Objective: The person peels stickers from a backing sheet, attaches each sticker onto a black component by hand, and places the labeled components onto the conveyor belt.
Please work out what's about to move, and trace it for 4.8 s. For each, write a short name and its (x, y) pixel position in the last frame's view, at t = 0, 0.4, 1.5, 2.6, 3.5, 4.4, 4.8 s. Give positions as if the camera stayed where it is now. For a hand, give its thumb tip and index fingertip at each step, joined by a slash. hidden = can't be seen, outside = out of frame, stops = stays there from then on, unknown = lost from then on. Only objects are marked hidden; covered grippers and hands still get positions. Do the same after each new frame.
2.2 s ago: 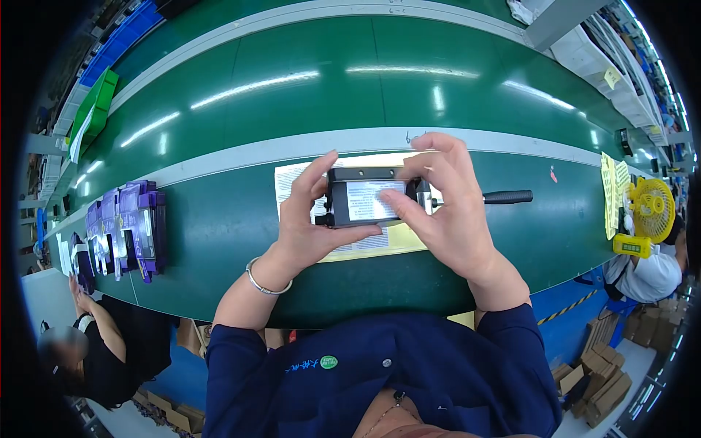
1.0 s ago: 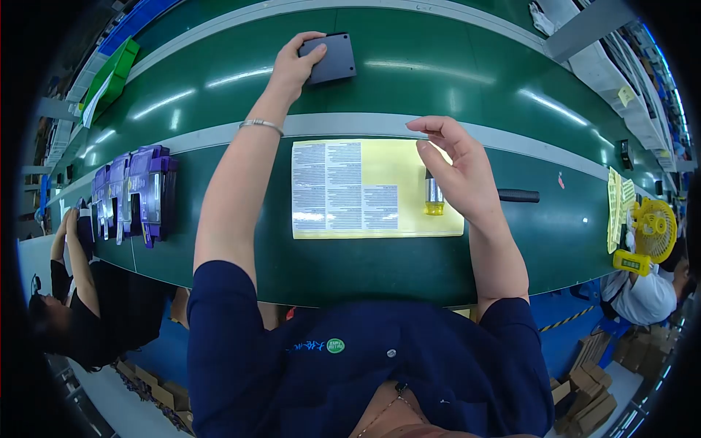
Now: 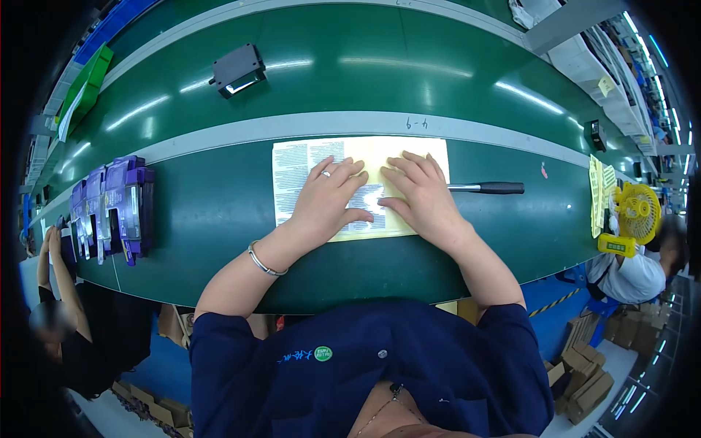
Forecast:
black box component: (596, 135) (596, 135) (596, 135) (565, 101) (395, 193) (378, 175) (378, 174)
white printed sticker: (368, 193) (368, 191) (530, 96) (592, 100) (394, 85) (392, 176) (392, 173)
left hand: (371, 216)/(365, 177) (370, 218)/(364, 178) (373, 222)/(366, 180) (383, 208)/(375, 171) (378, 225)/(359, 169) (364, 220)/(338, 145) (364, 219)/(339, 142)
right hand: (389, 197)/(387, 176) (384, 198)/(384, 185) (515, 116)/(525, 107) (565, 103)/(581, 107) (395, 170)/(408, 111) (406, 174)/(408, 177) (404, 170)/(405, 174)

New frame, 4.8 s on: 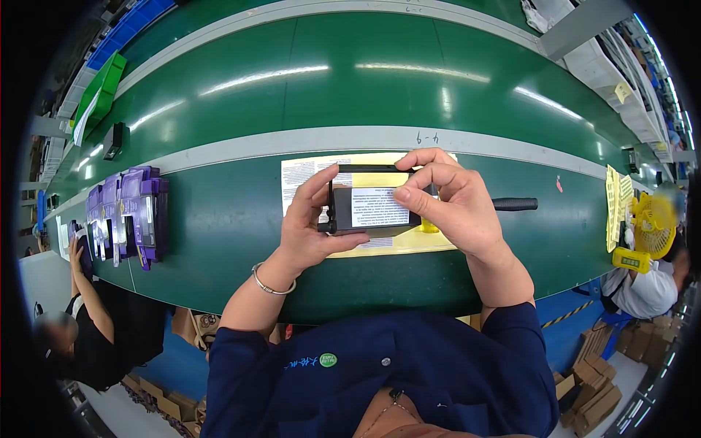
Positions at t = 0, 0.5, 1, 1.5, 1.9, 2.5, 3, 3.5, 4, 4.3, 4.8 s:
black box component: (370, 201) (370, 201) (371, 202) (362, 209) (378, 178) (300, 68) (270, 105) stops
white printed sticker: (379, 207) (377, 205) (378, 206) (363, 211) (370, 170) (308, 125) (272, 101) hidden hidden hidden hidden
white printed sticker: hidden hidden hidden hidden hidden hidden (374, 234) (374, 234) (377, 245) (409, 236) (594, 127)
left hand: (362, 242)/(333, 167) (361, 240)/(331, 167) (357, 236)/(328, 172) (357, 230)/(326, 174) (354, 199)/(323, 139) (322, 103)/(311, 77) (368, 244)/(374, 214) (360, 239)/(372, 214) (356, 244)/(353, 206) (373, 253)/(362, 208) (376, 257)/(373, 212)
right hand: (398, 198)/(400, 201) (394, 199)/(398, 200) (392, 200)/(406, 193) (362, 244)/(372, 193) (352, 258)/(350, 203) (404, 224)/(406, 192) (395, 238)/(397, 214) (394, 232)/(397, 224) (397, 245)/(396, 242) (424, 239)/(428, 242) (578, 136)/(594, 132)

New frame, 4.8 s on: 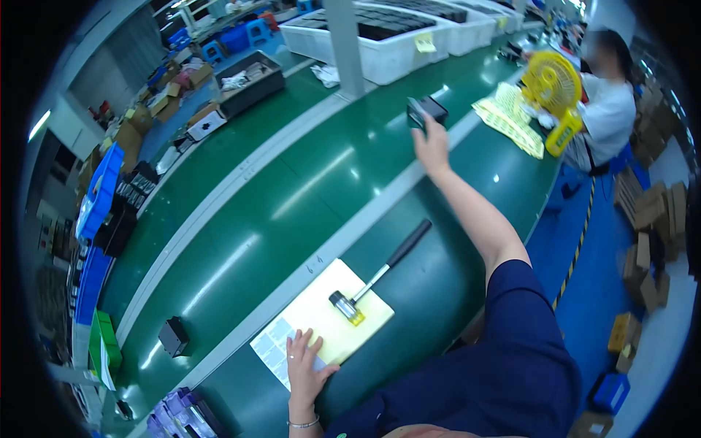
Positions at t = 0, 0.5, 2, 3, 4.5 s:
black box component: (429, 111) (414, 121) (242, 333) (281, 345) (271, 342)
white printed sticker: (416, 112) (440, 97) (261, 246) (285, 309) (296, 339)
left hand: (345, 365)/(320, 340) (341, 367)/(323, 344) (266, 350)/(236, 335) (318, 358)/(272, 332) (321, 357)/(276, 328)
right hand: (415, 132)/(422, 114) (429, 115)/(441, 103) (287, 313)/(277, 260) (300, 308)/(293, 290) (303, 328)/(310, 327)

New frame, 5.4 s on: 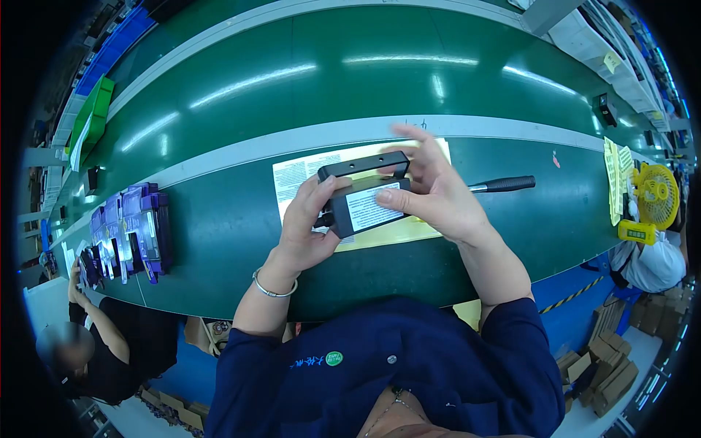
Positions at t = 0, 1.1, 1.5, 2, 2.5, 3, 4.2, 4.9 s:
black box component: (366, 197) (189, 96) stops
black box component: (606, 111) (606, 111) (606, 111) (606, 111) (606, 111) (578, 86) (349, 242) (344, 204)
white printed sticker: (373, 207) (287, 95) (287, 95) (287, 95) hidden hidden hidden hidden
white printed sticker: hidden (323, 166) (323, 166) (317, 178) (527, 57) (595, 106) (369, 95) (360, 206)
left hand: (342, 222)/(339, 178) (323, 143)/(312, 118) (333, 190)/(316, 155) (332, 193)/(319, 155) (337, 199)/(337, 172) (345, 198)/(343, 179) (369, 247)/(355, 194) (358, 238)/(324, 170)
right hand: (378, 198)/(387, 147) (364, 187)/(361, 169) (341, 177)/(342, 151) (333, 181)/(330, 174) (508, 76)/(531, 67) (571, 96)/(586, 105) (378, 185)/(383, 137) (379, 193)/(381, 196)

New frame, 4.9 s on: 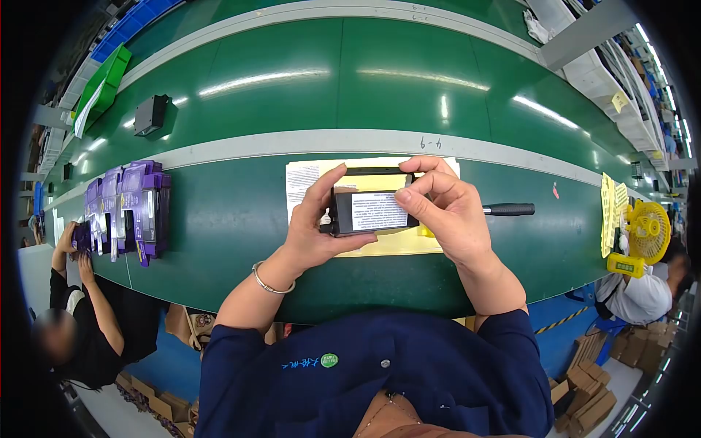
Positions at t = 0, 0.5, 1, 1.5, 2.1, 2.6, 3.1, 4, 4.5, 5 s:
black box component: (372, 204) (371, 202) (369, 199) (342, 185) (203, 130) stops
white printed sticker: (379, 210) (377, 209) (376, 208) (372, 181) hidden hidden (232, 119) hidden hidden hidden
left hand: (366, 243)/(344, 171) (364, 240)/(340, 168) (363, 235)/(346, 172) (361, 211)/(334, 148) (341, 139)/(327, 108) (335, 233)/(328, 188) (334, 233)/(328, 191) unknown
right hand: (399, 200)/(400, 203) (396, 200)/(398, 202) (390, 202)/(403, 175) (371, 217)/(388, 152) (386, 211)/(387, 175) (367, 217)/(363, 189) (355, 205)/(355, 176) unknown

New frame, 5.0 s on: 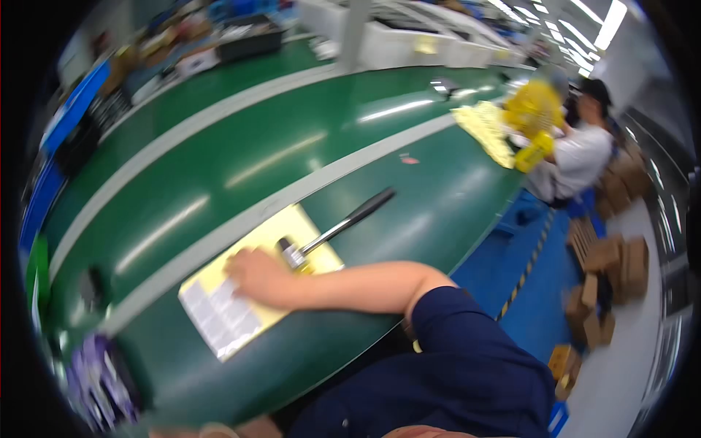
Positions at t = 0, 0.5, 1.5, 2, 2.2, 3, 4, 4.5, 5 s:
black box component: (444, 87) (444, 87) (444, 87) (444, 87) (444, 87) (444, 87) (444, 87) (444, 87) (320, 120)
white printed sticker: (224, 291) (224, 291) (227, 253) (233, 258) (235, 259) (238, 257) (242, 257) (238, 152) (342, 86)
left hand: outside (233, 306)/(213, 280) (232, 309)/(213, 285) (233, 311)/(220, 295) stops
right hand: (238, 292)/(230, 272) (237, 289)/(227, 266) (232, 245)/(236, 242) unknown

